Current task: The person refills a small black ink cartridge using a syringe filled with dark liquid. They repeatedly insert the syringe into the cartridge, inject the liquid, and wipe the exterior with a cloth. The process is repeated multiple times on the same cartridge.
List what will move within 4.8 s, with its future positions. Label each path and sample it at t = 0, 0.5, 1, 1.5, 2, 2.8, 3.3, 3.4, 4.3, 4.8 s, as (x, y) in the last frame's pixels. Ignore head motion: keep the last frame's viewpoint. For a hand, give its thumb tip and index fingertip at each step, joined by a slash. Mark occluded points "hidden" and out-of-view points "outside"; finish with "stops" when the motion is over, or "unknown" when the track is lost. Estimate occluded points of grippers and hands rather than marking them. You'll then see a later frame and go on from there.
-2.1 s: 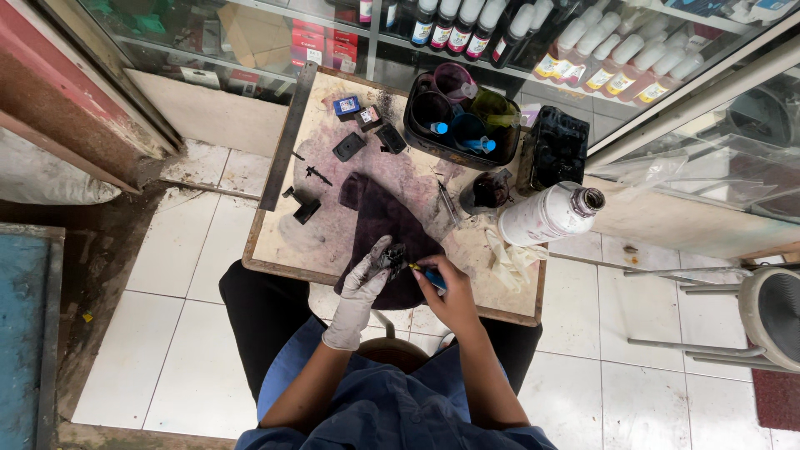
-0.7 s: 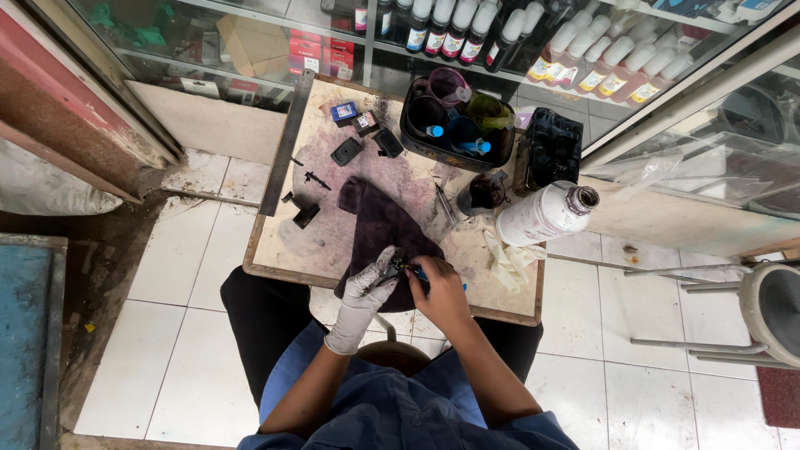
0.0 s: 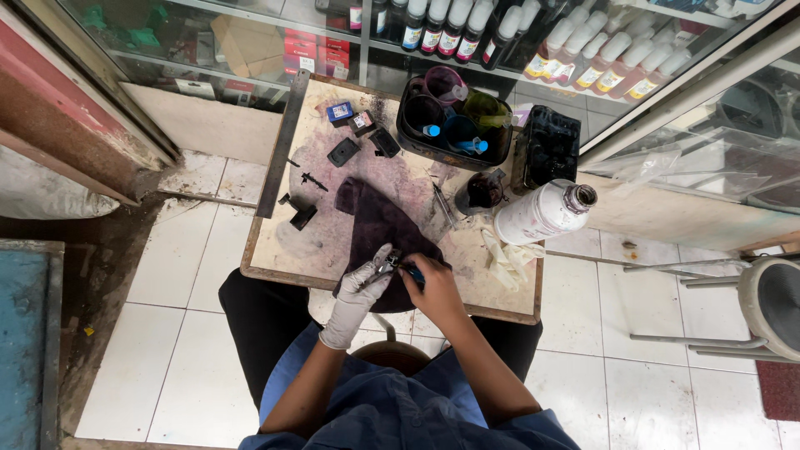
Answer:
small black ink cartridge: (390, 261) (373, 248) (378, 248) (372, 251) (373, 253) (381, 258) (381, 253) stops
blue syringe with yellow tip: (414, 273) (414, 272) (416, 271) (414, 272) (413, 277) (426, 279) (426, 281) (425, 281) (434, 271) (431, 272)
left hand: (394, 278)/(391, 255) (375, 261)/(370, 238) (377, 263)/(372, 236) (366, 262)/(363, 237) (368, 266)/(365, 243) (376, 275)/(371, 251) (379, 267)/(373, 243) (381, 268)/(375, 242) (391, 260)/(388, 236) (384, 264)/(380, 239)
right hand: (405, 272)/(405, 260) (426, 289)/(430, 266) (433, 285)/(430, 268) (426, 283)/(422, 267) (420, 292)/(423, 277) (443, 297)/(438, 282) (439, 296)/(442, 307) (439, 297)/(447, 308) (454, 289)/(449, 281) (446, 292)/(443, 273)

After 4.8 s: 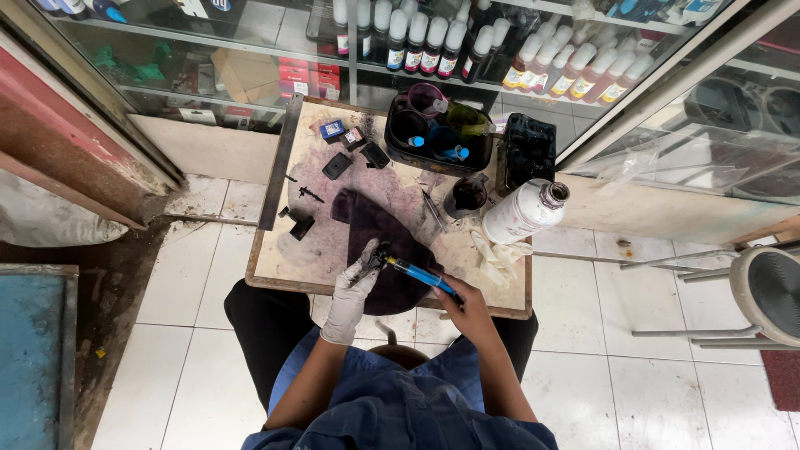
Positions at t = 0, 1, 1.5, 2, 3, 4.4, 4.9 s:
small black ink cartridge: (379, 256) (377, 259) (360, 227) (370, 261) (371, 265) (394, 275) (397, 276)
blue syringe with yellow tip: (421, 275) (415, 282) (446, 287) (487, 228) (470, 219) (421, 287) (417, 292)
left hand: (378, 270)/(373, 247) (380, 269)/(373, 242) (359, 244)/(357, 223) (372, 271)/(369, 250) (360, 270)/(365, 242) (396, 287)/(396, 263) (399, 290)/(397, 265)
right hand: (437, 292)/(433, 275) (420, 292)/(421, 284) (454, 286)/(442, 290) (514, 230)/(489, 225) (466, 229)/(478, 222) (416, 289)/(419, 280) (412, 291)/(412, 282)

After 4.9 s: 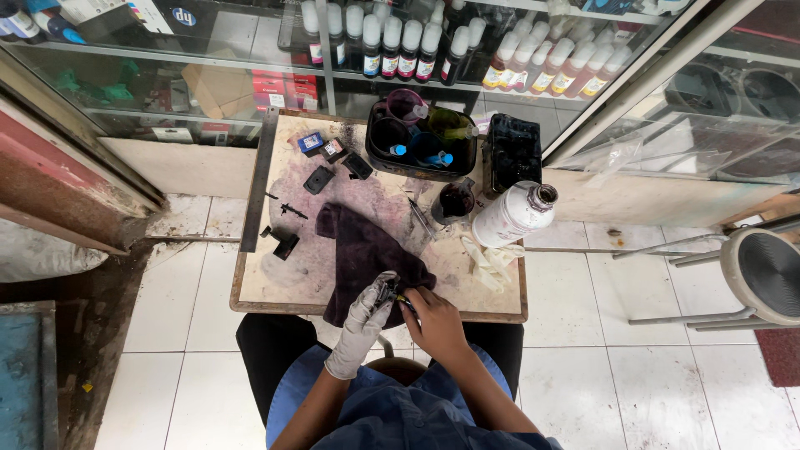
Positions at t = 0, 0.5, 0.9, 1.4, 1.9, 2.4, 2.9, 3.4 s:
small black ink cartridge: (388, 290) (388, 290) (394, 292) (366, 274) (384, 281) (388, 282) stops
blue syringe with yellow tip: (409, 305) (412, 310) (414, 315) (441, 306) (408, 300) stops
left hand: (390, 303)/(387, 278) (386, 302)/(386, 281) (384, 296)/(390, 275) (342, 269)/(372, 251) (376, 277)/(398, 262) (403, 286)/(387, 256) stops
right hand: (403, 305)/(402, 295) (399, 304)/(395, 297) (403, 307)/(399, 302) (430, 295)/(426, 288) (397, 293)/(398, 285) stops

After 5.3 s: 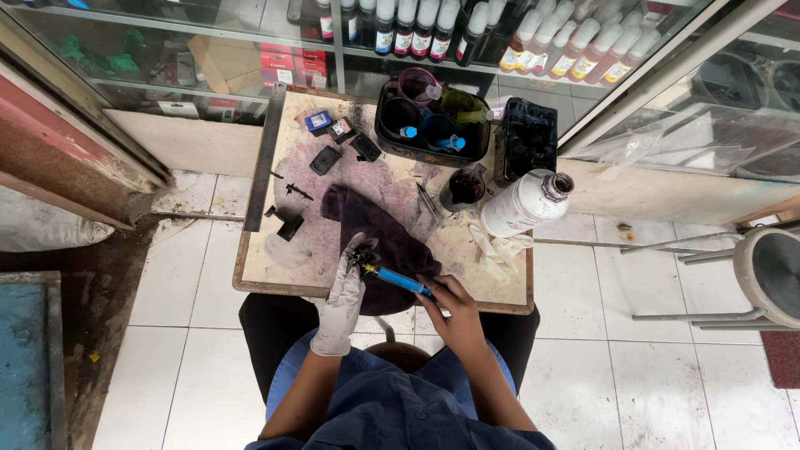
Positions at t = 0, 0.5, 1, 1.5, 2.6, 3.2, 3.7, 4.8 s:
small black ink cartridge: (362, 259) (364, 261) (367, 264) (367, 265) (366, 265) (364, 266) (383, 278) (377, 237)
blue syringe with yellow tip: (400, 280) (401, 285) (405, 290) (406, 294) (404, 294) (404, 293) (421, 299) (412, 269)
left hand: (351, 268)/(361, 241) (369, 275)/(360, 242) (380, 278)/(371, 246) (376, 274)/(369, 242) (367, 264)/(370, 239) (368, 269)/(366, 241) (406, 298)/(382, 247) (385, 235)/(384, 218)
right hand: (421, 293)/(416, 276) (416, 299)/(415, 282) (419, 303)/(417, 294) (415, 306)/(412, 297) (414, 309)/(412, 302) (416, 306)/(413, 299) (429, 307)/(427, 309) (423, 285)/(422, 275)

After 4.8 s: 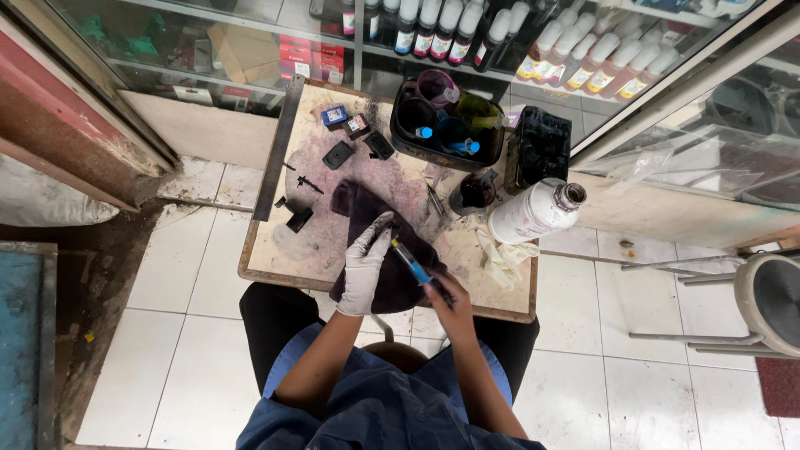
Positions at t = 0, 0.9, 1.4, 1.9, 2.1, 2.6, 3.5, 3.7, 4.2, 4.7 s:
small black ink cartridge: (384, 234) (380, 233) (378, 249) (376, 255) (364, 250) (363, 251) (388, 264) (390, 264) (389, 263) (397, 268)
blue syringe with yellow tip: (416, 269) (481, 245) (491, 211) (483, 209) (482, 220) (447, 258) (416, 282) stops
left hand: (392, 233)/(392, 216) (391, 231)/(387, 214) (393, 263)/(392, 233) (384, 267)/(373, 231) (375, 258)/(362, 224) (357, 249)/(361, 226) (374, 251)/(388, 239) (377, 253)/(387, 240) (377, 256)/(384, 242) (399, 267)/(398, 252)
right hand: (426, 285)/(425, 275) (477, 246)/(480, 238) (496, 216)/(494, 203) (482, 213)/(486, 207) (485, 229)/(485, 225) (454, 274)/(455, 250) (409, 287)/(411, 266) (408, 285)/(410, 265) (406, 284)/(407, 266) (407, 285)/(408, 272)

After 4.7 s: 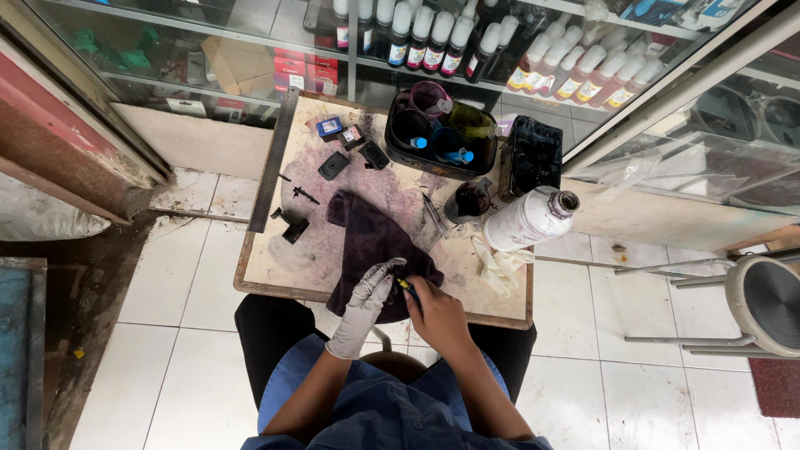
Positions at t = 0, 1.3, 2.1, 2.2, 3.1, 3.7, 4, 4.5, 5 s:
small black ink cartridge: (395, 278) (391, 275) (395, 279) (396, 278) (375, 263) stops
left hand: (397, 276)/(396, 262) (389, 283)/(392, 262) (396, 287)/(402, 263) (397, 287)/(403, 263) (381, 271)/(379, 246) (381, 277)/(376, 248) stops
right hand: (406, 294)/(407, 282) (396, 285)/(395, 278) (400, 292)/(400, 283) (402, 291)/(402, 284) (415, 319)/(422, 281) (424, 314)/(429, 293) (422, 314)/(430, 299) (420, 316)/(430, 301) (422, 317)/(434, 291)

